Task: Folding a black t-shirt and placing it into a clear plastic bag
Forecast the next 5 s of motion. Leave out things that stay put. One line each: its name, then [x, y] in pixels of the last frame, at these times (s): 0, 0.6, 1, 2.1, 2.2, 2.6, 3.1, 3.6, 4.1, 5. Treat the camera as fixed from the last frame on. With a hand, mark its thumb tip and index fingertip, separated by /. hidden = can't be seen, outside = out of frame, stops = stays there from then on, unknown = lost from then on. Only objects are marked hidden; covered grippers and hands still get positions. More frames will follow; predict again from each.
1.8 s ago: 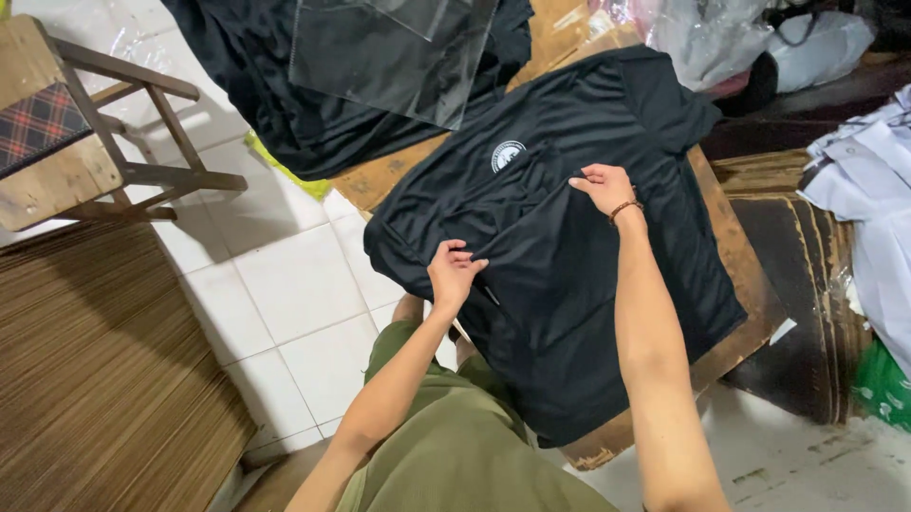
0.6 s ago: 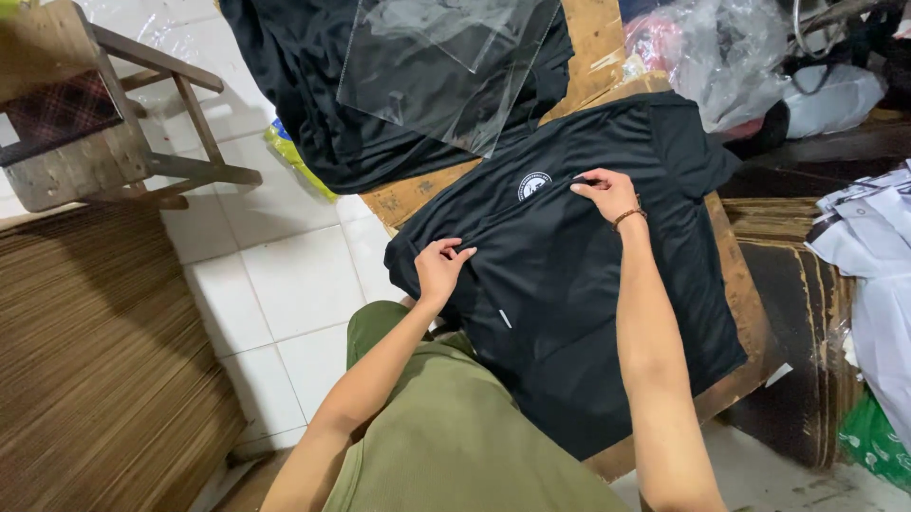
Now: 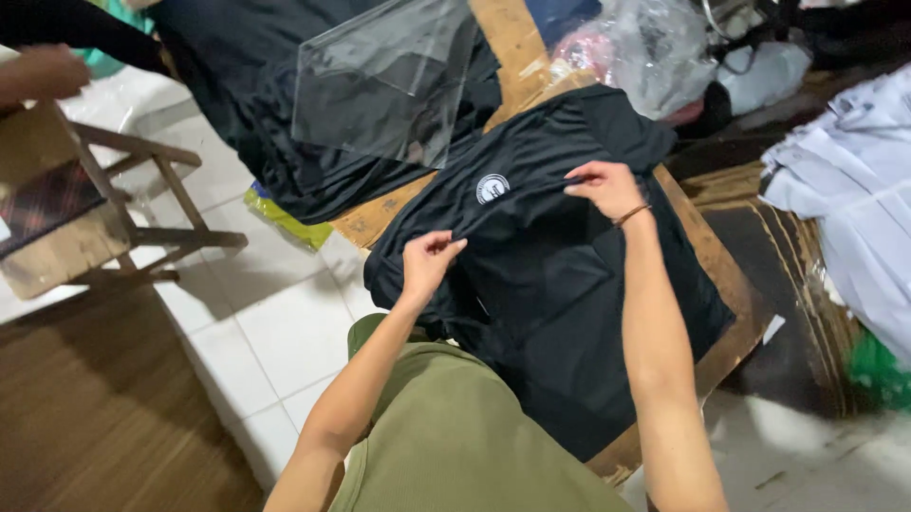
black t-shirt with white lettering: [524, 263] [519, 238] [511, 241] [518, 242] [518, 241] [513, 241] [527, 258] [526, 262] [521, 248] [530, 248]
left hand: [464, 243]/[457, 235] [441, 287]/[449, 282] [448, 269]/[438, 264] [469, 228]/[447, 229] [471, 229]/[447, 223] [461, 228]/[449, 231] [468, 235]/[460, 246] [483, 238]/[464, 241] [506, 165]/[497, 165] [470, 256]/[454, 260]
right hand: [566, 193]/[567, 173] [560, 317]/[560, 316] [552, 297]/[559, 298] [572, 260]/[575, 268] [578, 258]/[578, 266] [565, 259]/[570, 269] [585, 286]/[583, 295] [585, 270]/[584, 275] [595, 219]/[602, 219] [572, 305]/[571, 308]

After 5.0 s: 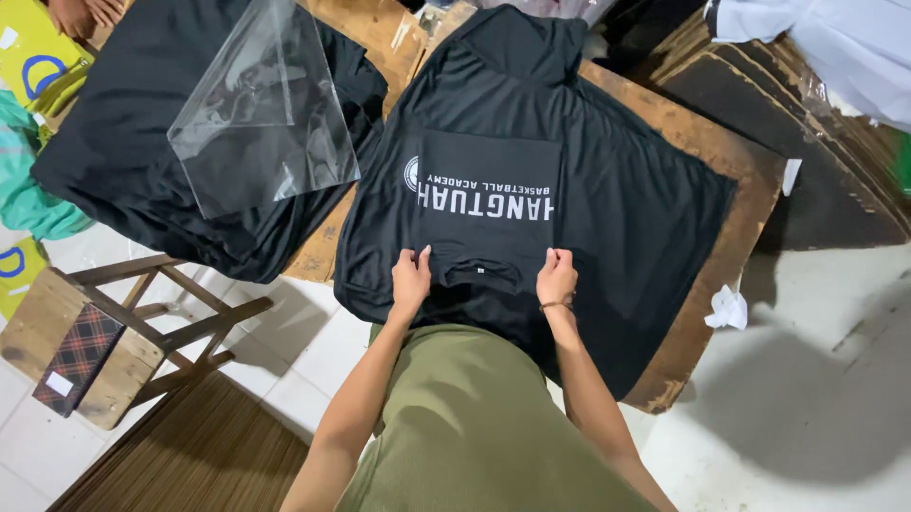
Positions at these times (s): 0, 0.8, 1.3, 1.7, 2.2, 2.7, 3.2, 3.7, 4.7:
black t-shirt with white lettering: [485, 212] [486, 218] [488, 217] [488, 217] [489, 221] [503, 218] [497, 216] [469, 229] [496, 275]
left hand: [427, 248]/[417, 256] [432, 248]/[416, 250] [436, 247]/[425, 241] [439, 250]/[421, 239] [474, 255]/[465, 234] [505, 287]/[494, 237] [491, 274]/[490, 238] [461, 272]/[445, 237] [466, 339]/[465, 279]
right hand: [552, 249]/[555, 251] [547, 252]/[554, 258] [543, 250]/[553, 250] [540, 251]/[553, 249] [524, 252]/[535, 243] [513, 260]/[508, 249] [513, 261]/[496, 253] [477, 247]/[463, 229] [516, 275]/[524, 266]

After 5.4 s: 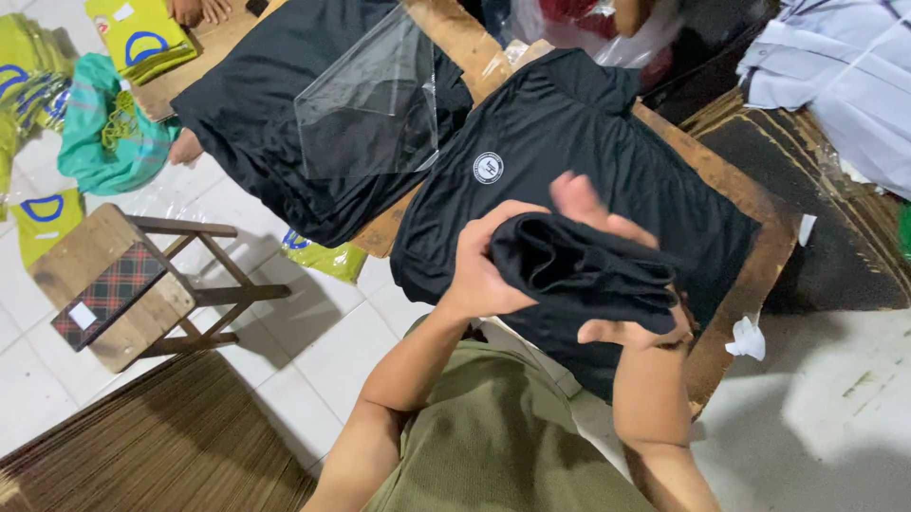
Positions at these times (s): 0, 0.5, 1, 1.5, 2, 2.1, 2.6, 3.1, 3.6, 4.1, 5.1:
black t-shirt with white lettering: [581, 273] [560, 257] [649, 284] [740, 312] [744, 344] [745, 340] [744, 346] [754, 374] [750, 358] [718, 336] [615, 311]
clear plastic bag: [370, 102] [370, 102] [380, 94] [606, 129] [574, 232] [554, 232] [534, 213] [575, 220] [570, 218] [563, 210] [581, 203]
left hand: [565, 290]/[550, 219] [540, 172]/[536, 157] [426, 132]/[417, 125] [569, 161]/[567, 179] [507, 223]/[505, 224] [496, 228]/[492, 232] [537, 175]/[516, 148] [566, 263]/[591, 203] [578, 285]/[574, 248] [558, 291]/[555, 287] [570, 248]/[567, 249]
right hand: [567, 288]/[587, 240] [599, 261]/[604, 241] [684, 291]/[681, 270] [770, 324]/[783, 304] [778, 360]/[783, 340] [777, 353]/[780, 335] [774, 357]/[784, 344] [784, 390]/[789, 379] [783, 361]/[786, 358] [744, 325]/[750, 325] [617, 290]/[616, 280]

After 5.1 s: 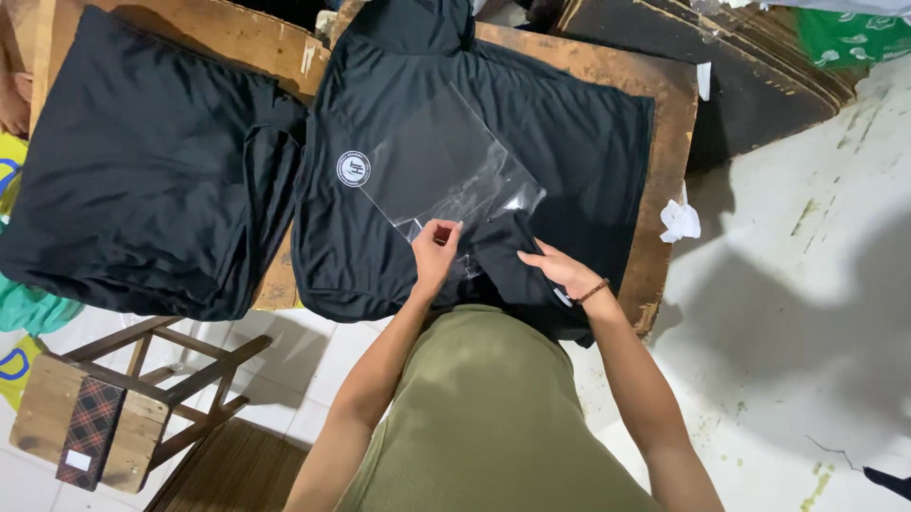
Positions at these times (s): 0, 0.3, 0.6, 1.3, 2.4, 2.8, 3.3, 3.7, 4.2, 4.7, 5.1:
black t-shirt with white lettering: [524, 270] [514, 263] [510, 243] [513, 221] [517, 198] [534, 156] [565, 169] [549, 183] [490, 218] stops
clear plastic bag: [448, 178] [462, 177] [480, 162] [480, 114] [502, 145] [543, 103] [610, 148] [558, 161] [494, 203] [485, 214] [487, 210]
left hand: [459, 226]/[456, 228] [490, 241]/[488, 240] [494, 244]/[492, 243] [457, 211]/[444, 168] [437, 254]/[431, 197] [539, 276]/[515, 290] [503, 211]/[503, 185] [465, 234]/[463, 196] [405, 169]/[415, 149] [399, 180]/[406, 173] [401, 181]/[408, 172]
right hand: [515, 252]/[518, 236] [502, 242]/[504, 234] [521, 212]/[517, 215] [521, 211]/[528, 192] [529, 210]/[541, 185] [537, 159]/[571, 128] [635, 144]/[597, 124] [568, 151]/[603, 162] [502, 215]/[510, 187] [475, 212]/[487, 183] [471, 202]/[490, 178]

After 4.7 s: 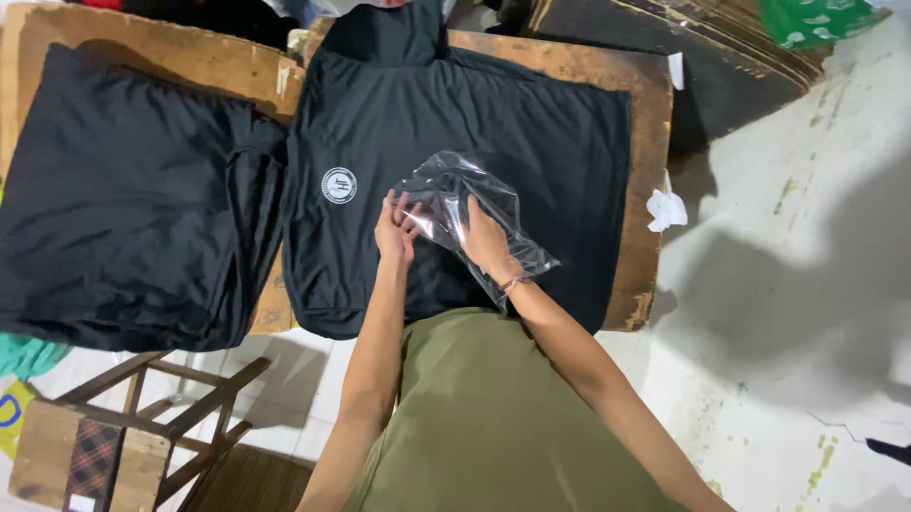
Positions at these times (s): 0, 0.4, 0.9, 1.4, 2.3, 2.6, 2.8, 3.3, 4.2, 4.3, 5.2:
clear plastic bag: [473, 225] [474, 222] [477, 222] [479, 219] [482, 222] [481, 222] [483, 222] [474, 222] [455, 217] [457, 219] [466, 231]
left hand: [384, 199]/[391, 190] [387, 200]/[393, 190] [387, 202]/[393, 191] [390, 202]/[395, 188] [390, 208]/[395, 192] [389, 208]/[396, 194] [390, 207]/[396, 192] [385, 210]/[392, 202] [495, 278]/[484, 288] [500, 282]/[488, 292] [450, 291]/[445, 298]
right hand: [463, 225]/[472, 195] [457, 216]/[475, 190] [477, 203]/[483, 186] [490, 202]/[495, 174] [516, 227]/[507, 214] [529, 237]/[515, 214] [531, 233]/[522, 213] [483, 252]/[479, 228] [440, 263]/[426, 243] [430, 255]/[420, 238] [460, 264]/[456, 233]

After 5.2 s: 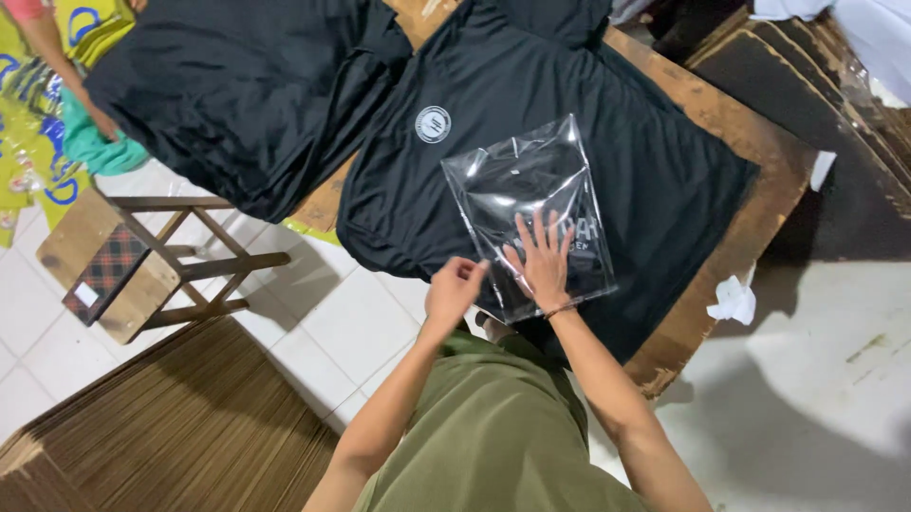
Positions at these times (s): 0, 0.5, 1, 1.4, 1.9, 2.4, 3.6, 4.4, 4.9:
left hand: [485, 266]/[476, 271] [492, 235]/[482, 237] [483, 232]/[475, 237] [495, 242]/[486, 244] [466, 237]/[454, 239] [490, 306]/[485, 311] [479, 303]/[472, 305] [475, 302]/[468, 304] [468, 252]/[452, 249]
right hand: [506, 247]/[517, 215] [515, 262]/[539, 227] [509, 270]/[528, 239] [526, 276]/[566, 247] [577, 250]/[592, 251] [590, 256]/[593, 255] [597, 286]/[597, 279] [597, 284]/[600, 283] [592, 251]/[597, 249]

